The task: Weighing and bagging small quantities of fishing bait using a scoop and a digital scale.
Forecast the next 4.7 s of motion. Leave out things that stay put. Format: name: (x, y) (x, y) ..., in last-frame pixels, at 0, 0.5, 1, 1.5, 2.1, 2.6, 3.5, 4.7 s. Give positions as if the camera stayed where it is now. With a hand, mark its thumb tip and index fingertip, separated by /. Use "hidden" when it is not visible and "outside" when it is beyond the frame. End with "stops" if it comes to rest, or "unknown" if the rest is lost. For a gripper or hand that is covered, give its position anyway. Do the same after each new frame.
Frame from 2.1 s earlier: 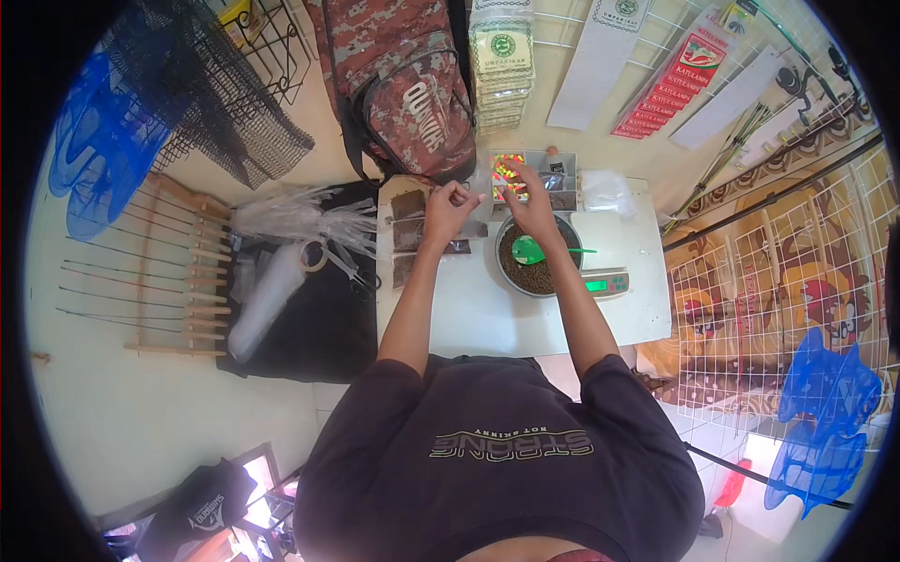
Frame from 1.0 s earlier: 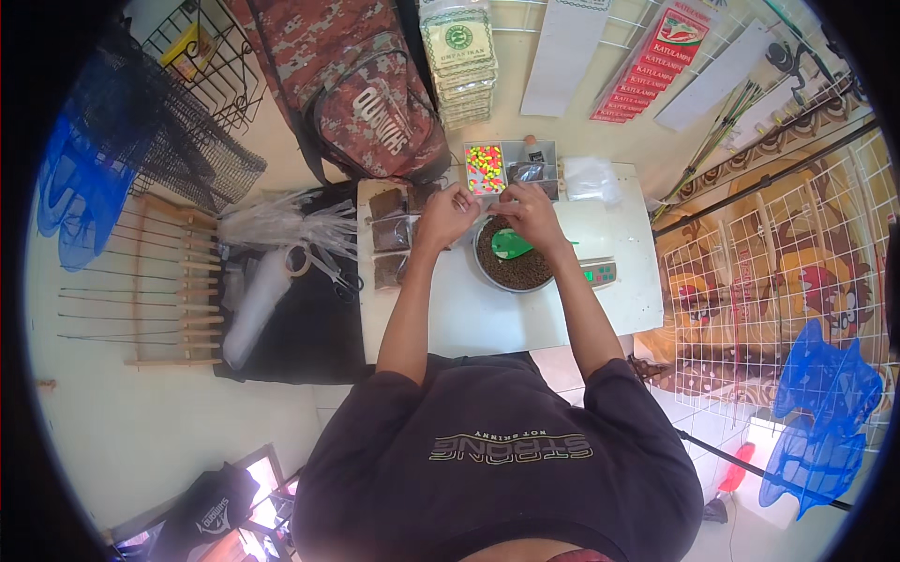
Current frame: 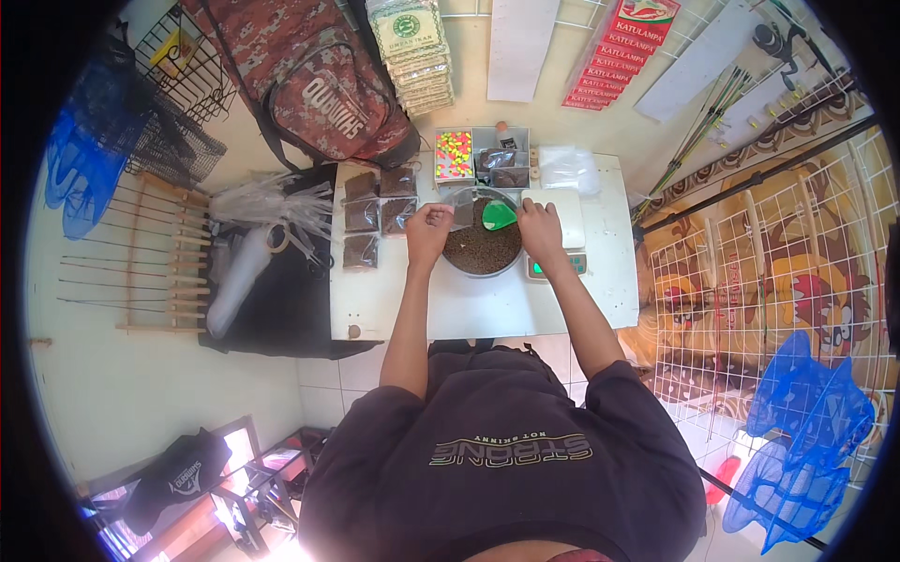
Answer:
green plastic scoop: (499, 215) (492, 222) (507, 216) (504, 214) (491, 207) (494, 193) (496, 229) (474, 229)
right hand: (525, 221)/(523, 220) (518, 232)/(512, 227) (541, 227)/(538, 225) (549, 218)/(546, 219) (529, 210)/(522, 210) (530, 199)/(528, 199) (530, 228)/(527, 226) (482, 217)/(476, 207)

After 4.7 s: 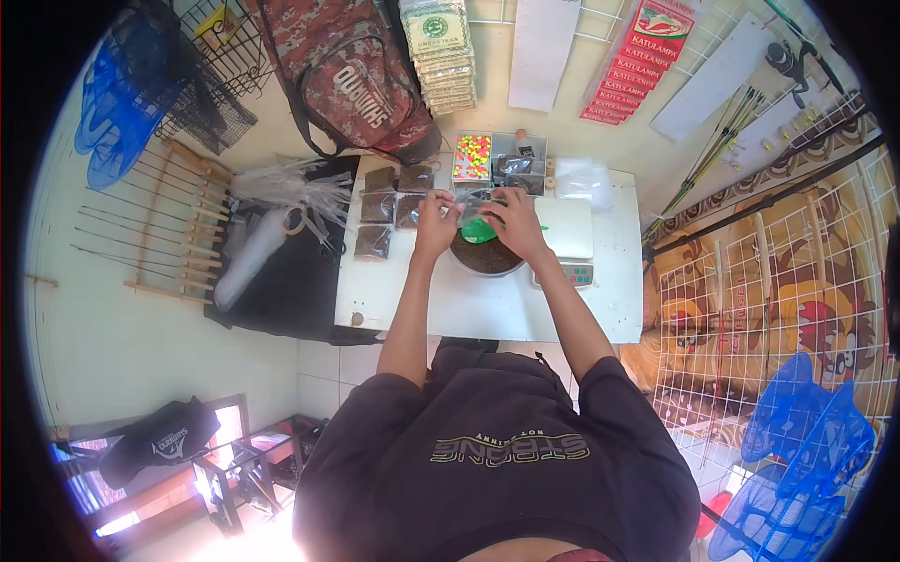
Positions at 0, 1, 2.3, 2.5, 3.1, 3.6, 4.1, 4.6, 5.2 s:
clear plastic bag of bait pellets: (471, 208) (464, 187) (573, 210) (574, 213) (573, 211) stops
left hand: (459, 207)/(447, 198) (453, 172)/(453, 174) (565, 203)/(557, 188) (569, 215)/(556, 186) (565, 208)/(543, 171) (563, 213)/(540, 175) (568, 190)/(546, 164) (566, 197)/(563, 194) (559, 205)/(554, 202)
right hand: (491, 219)/(486, 207) (475, 175)/(482, 156) (592, 201)/(593, 192) (585, 208)/(597, 185) (590, 209)/(608, 183) (596, 212)/(616, 188) (570, 197)/(600, 176) (573, 196)/(575, 192) (572, 214)/(575, 208)

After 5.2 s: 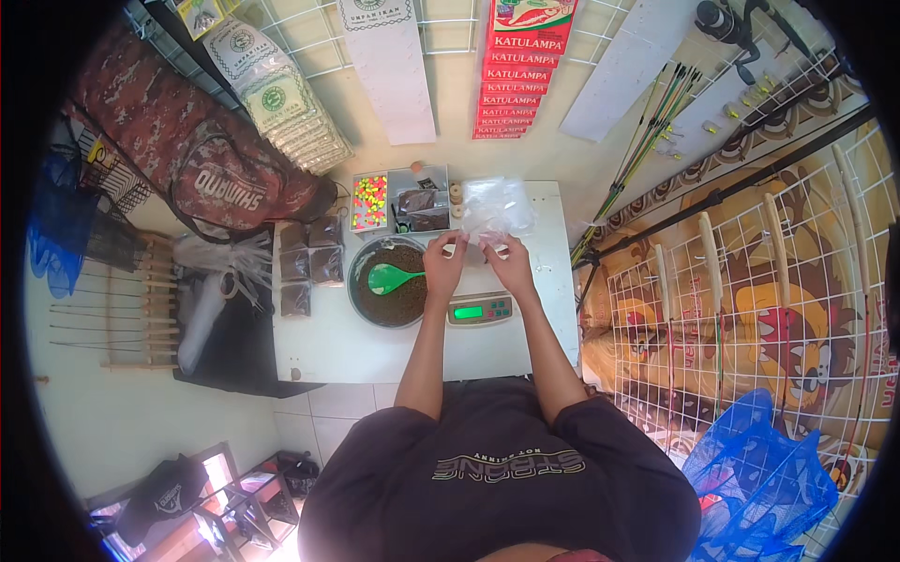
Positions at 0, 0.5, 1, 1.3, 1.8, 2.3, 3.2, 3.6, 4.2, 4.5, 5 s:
clear plastic bag of bait pellets: (477, 243) (470, 245) (370, 248) (320, 270) (318, 278) (336, 279) (319, 285) stops
left hand: (465, 238)/(461, 234) (452, 243)/(447, 235) (345, 246)/(338, 240) (297, 264)/(294, 259) (288, 273)/(288, 268) (317, 289)/(301, 270) (289, 302)/(283, 289) (252, 312)/(249, 302) (249, 302)/(245, 289) (252, 296)/(251, 287) (233, 295)/(231, 287)
right hand: (481, 246)/(485, 237) (485, 242)/(482, 233) (385, 244)/(377, 231) (328, 264)/(327, 253) (323, 272)/(327, 266) (342, 283)/(346, 272) (314, 294)/(319, 272) (267, 310)/(266, 292) (265, 307)/(264, 292) (274, 309)/(274, 293) (271, 301)/(274, 287)

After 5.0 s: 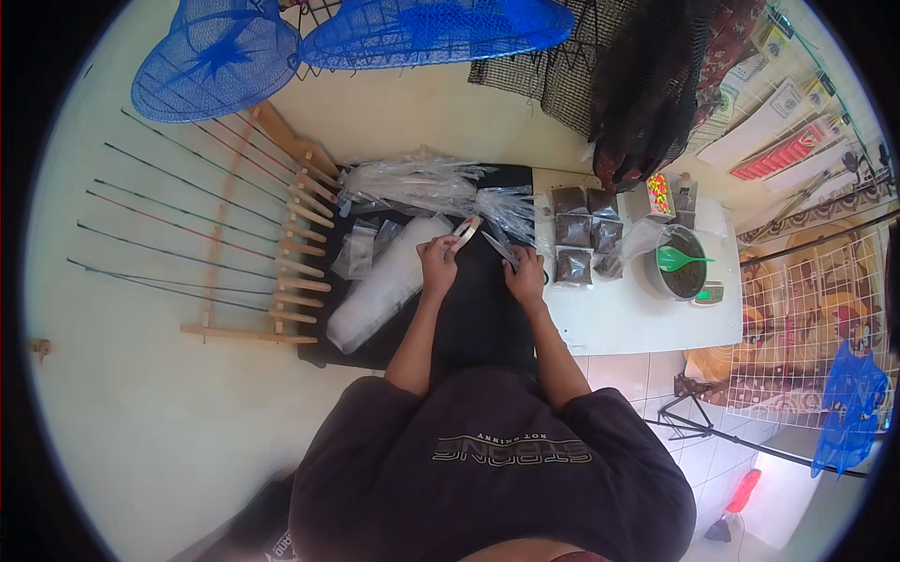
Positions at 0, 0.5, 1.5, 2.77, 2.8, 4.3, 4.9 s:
clear plastic bag of bait pellets: (619, 253) (619, 253) (619, 253) (625, 239) (624, 241) (625, 284) (605, 296)
roll of tape: (463, 235) (486, 236) (483, 252) stops
black-handled scissors: (509, 256) (534, 268) (523, 270) stops
left hand: (454, 250)/(456, 239) (476, 256)/(477, 247) (492, 283)/(495, 270) (617, 239)/(614, 232) (616, 245)/(612, 237) (621, 284)/(613, 275) (590, 327)/(601, 305)
right hand: (506, 264)/(514, 249) (491, 245)/(494, 239) (529, 282)/(536, 260) (644, 236)/(639, 234) (643, 240)/(638, 238) (632, 283)/(627, 276) (616, 330)/(608, 305)

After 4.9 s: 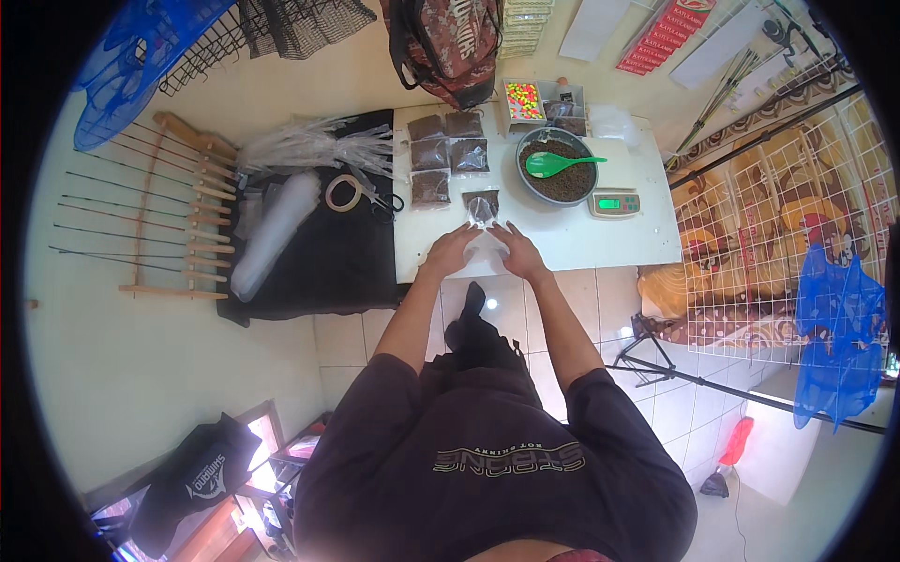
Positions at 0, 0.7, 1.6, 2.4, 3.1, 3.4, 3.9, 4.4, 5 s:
left hand: (471, 253)/(481, 228) (469, 239)/(469, 209) (470, 211)/(465, 204) (468, 216)/(458, 203) (466, 241)/(469, 220) (462, 252)/(467, 235) (465, 243)/(468, 227) (463, 239)/(471, 221) (465, 238)/(471, 217)
right hand: (505, 254)/(488, 227) (496, 240)/(492, 215) (492, 220)/(495, 206) (499, 222)/(495, 210) (487, 243)/(480, 219) (492, 253)/(477, 238) (499, 245)/(481, 221) (503, 240)/(491, 214) (493, 244)/(479, 221)

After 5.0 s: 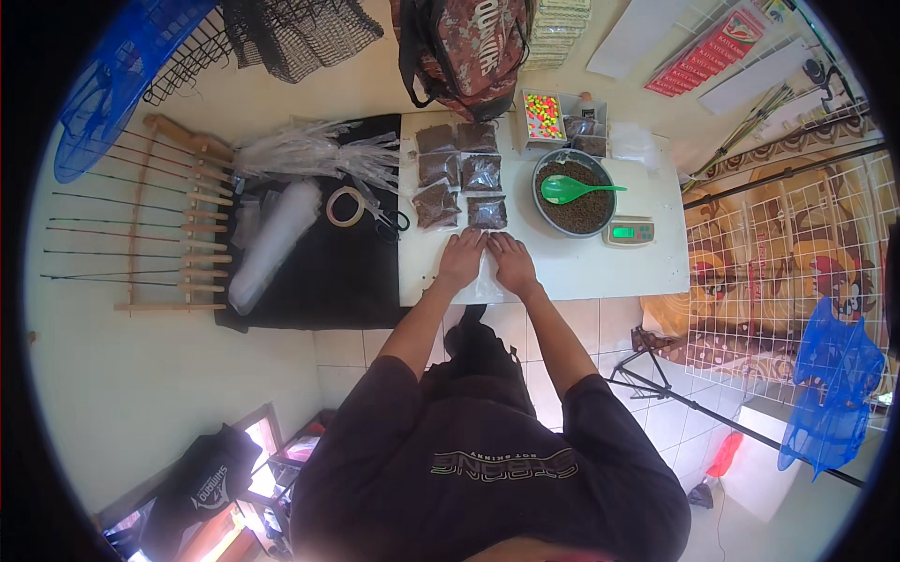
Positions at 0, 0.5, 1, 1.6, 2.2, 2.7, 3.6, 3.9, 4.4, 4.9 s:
left hand: (472, 255)/(480, 233) (467, 255)/(475, 232) (469, 255)/(478, 230) (467, 254)/(477, 228) (460, 258)/(478, 239) (463, 259)/(475, 246) (480, 248)/(461, 216) (475, 238)/(464, 214) (477, 253)/(479, 241) (466, 256)/(475, 233)
right hand: (501, 263)/(487, 239) (506, 260)/(492, 232) (503, 258)/(493, 231) (509, 258)/(502, 227) (512, 259)/(491, 237) (515, 256)/(498, 244) (511, 229)/(510, 223) (505, 218)/(508, 219) (496, 252)/(494, 238) (497, 256)/(497, 233)

